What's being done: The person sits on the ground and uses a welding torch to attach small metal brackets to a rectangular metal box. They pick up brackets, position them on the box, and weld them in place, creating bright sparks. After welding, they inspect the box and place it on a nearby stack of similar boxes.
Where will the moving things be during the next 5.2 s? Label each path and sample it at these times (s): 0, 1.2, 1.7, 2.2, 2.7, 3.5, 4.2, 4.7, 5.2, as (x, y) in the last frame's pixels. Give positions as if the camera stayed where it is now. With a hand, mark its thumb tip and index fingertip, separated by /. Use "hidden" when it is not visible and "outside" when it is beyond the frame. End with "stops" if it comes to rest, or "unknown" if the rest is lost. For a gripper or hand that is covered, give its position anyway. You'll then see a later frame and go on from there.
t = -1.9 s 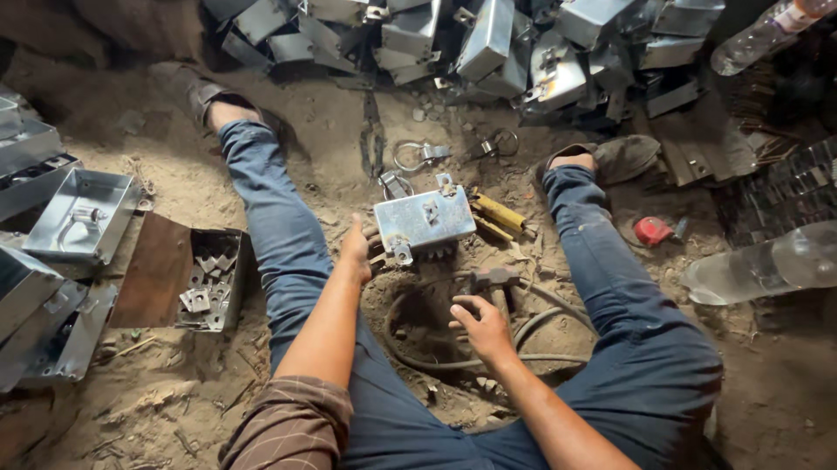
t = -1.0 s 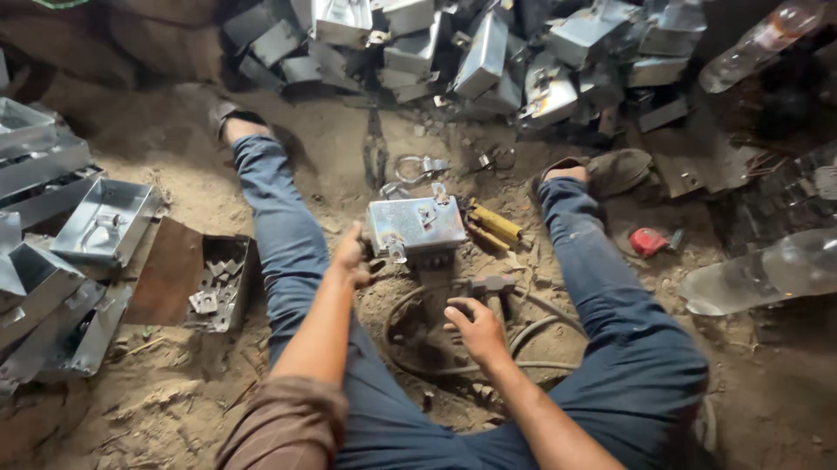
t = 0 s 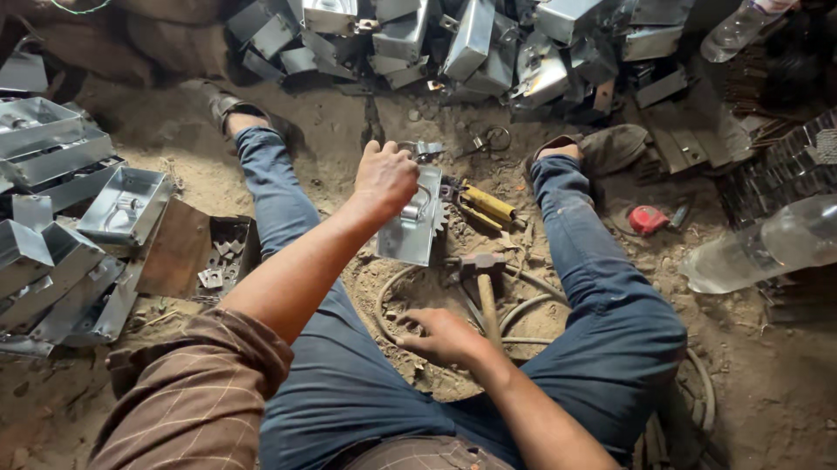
left hand: (408, 185)/(406, 184) (408, 246)/(402, 244) (407, 255)/(395, 248) (396, 271)/(393, 258) (399, 241)/(401, 236) (417, 180)/(430, 170) (419, 196)/(425, 180) (432, 177)/(426, 178) (411, 203)/(406, 203)

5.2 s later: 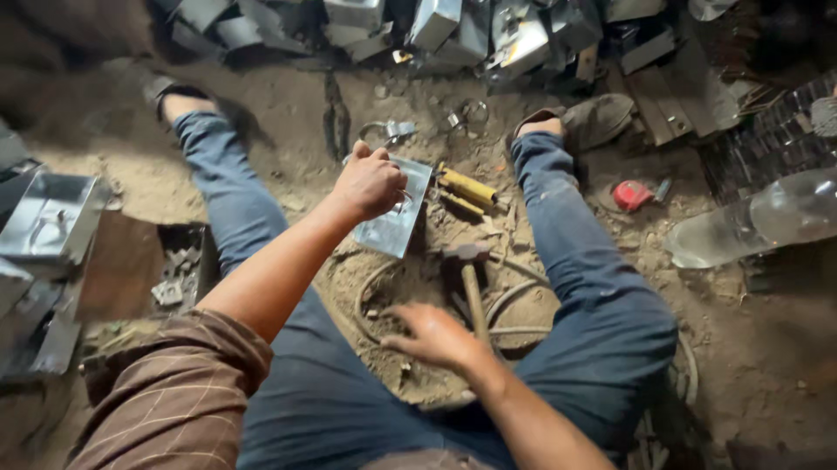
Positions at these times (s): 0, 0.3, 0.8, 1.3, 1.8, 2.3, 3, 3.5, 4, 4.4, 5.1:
rectangular metal box with ring latch: (395, 206) (400, 201) (399, 199) (400, 197) (401, 198) (396, 210) (389, 209) (395, 183) (396, 209) (404, 240) (404, 239)
left hand: (395, 195)/(390, 195) (393, 251)/(382, 243) (380, 254)/(381, 243) (374, 246)/(381, 238) (388, 217)/(389, 208) (408, 158)/(404, 164) (397, 164)/(396, 167) (395, 186)/(391, 183) (398, 193)/(389, 193) (408, 227)/(400, 216) (416, 231)/(410, 227)
right hand: (384, 343)/(388, 310) (383, 343)/(386, 310) (384, 345)/(384, 310) (384, 345)/(386, 310) (385, 343)/(387, 308) (378, 359)/(379, 319) (372, 356)/(373, 321) (390, 311)/(397, 282) (489, 244)/(489, 238) (477, 247)/(477, 244) (469, 261)/(471, 256)

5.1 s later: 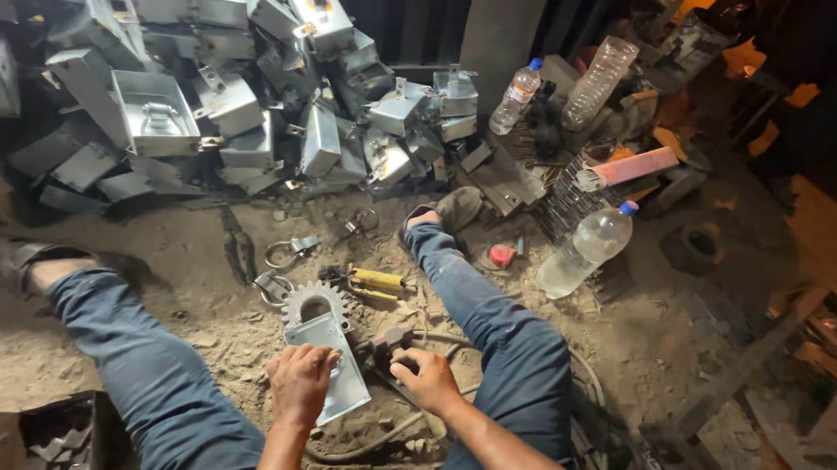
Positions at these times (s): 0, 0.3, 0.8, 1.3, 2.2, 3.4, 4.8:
rectangular metal box with ring latch: (327, 368) (324, 370) (325, 370) (334, 362) (339, 370) (280, 383) outside
left hand: (336, 356)/(330, 355) (334, 357)/(328, 355) (337, 352)/(331, 352) (346, 348)/(340, 347) (347, 353)/(340, 355) (266, 361)/(265, 362) outside
right hand: (393, 368)/(394, 362) (392, 371)/(392, 365) (390, 368)/(392, 361) (398, 365)/(400, 359) (298, 299)/(216, 311) (405, 314)/(404, 305) (395, 343)/(396, 324)

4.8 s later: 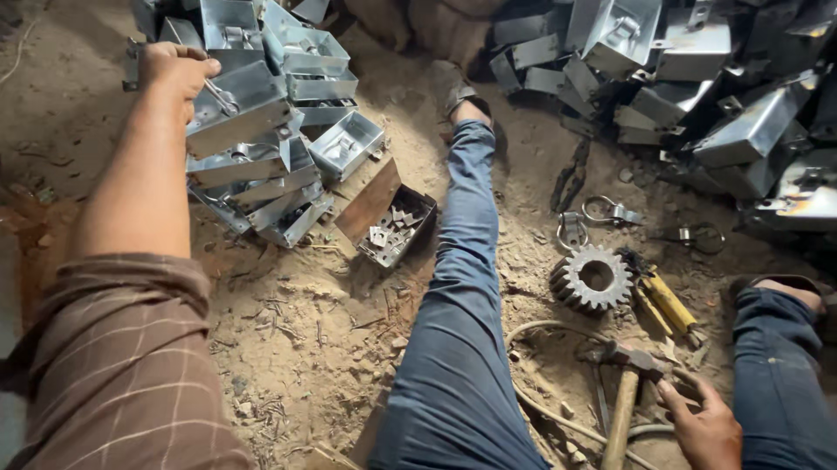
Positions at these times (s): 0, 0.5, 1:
rectangular metal box with ring latch: (233, 107) (225, 139) (233, 143)
left hand: (222, 66)/(210, 61) (218, 87)/(204, 86) (234, 84)/(230, 93)

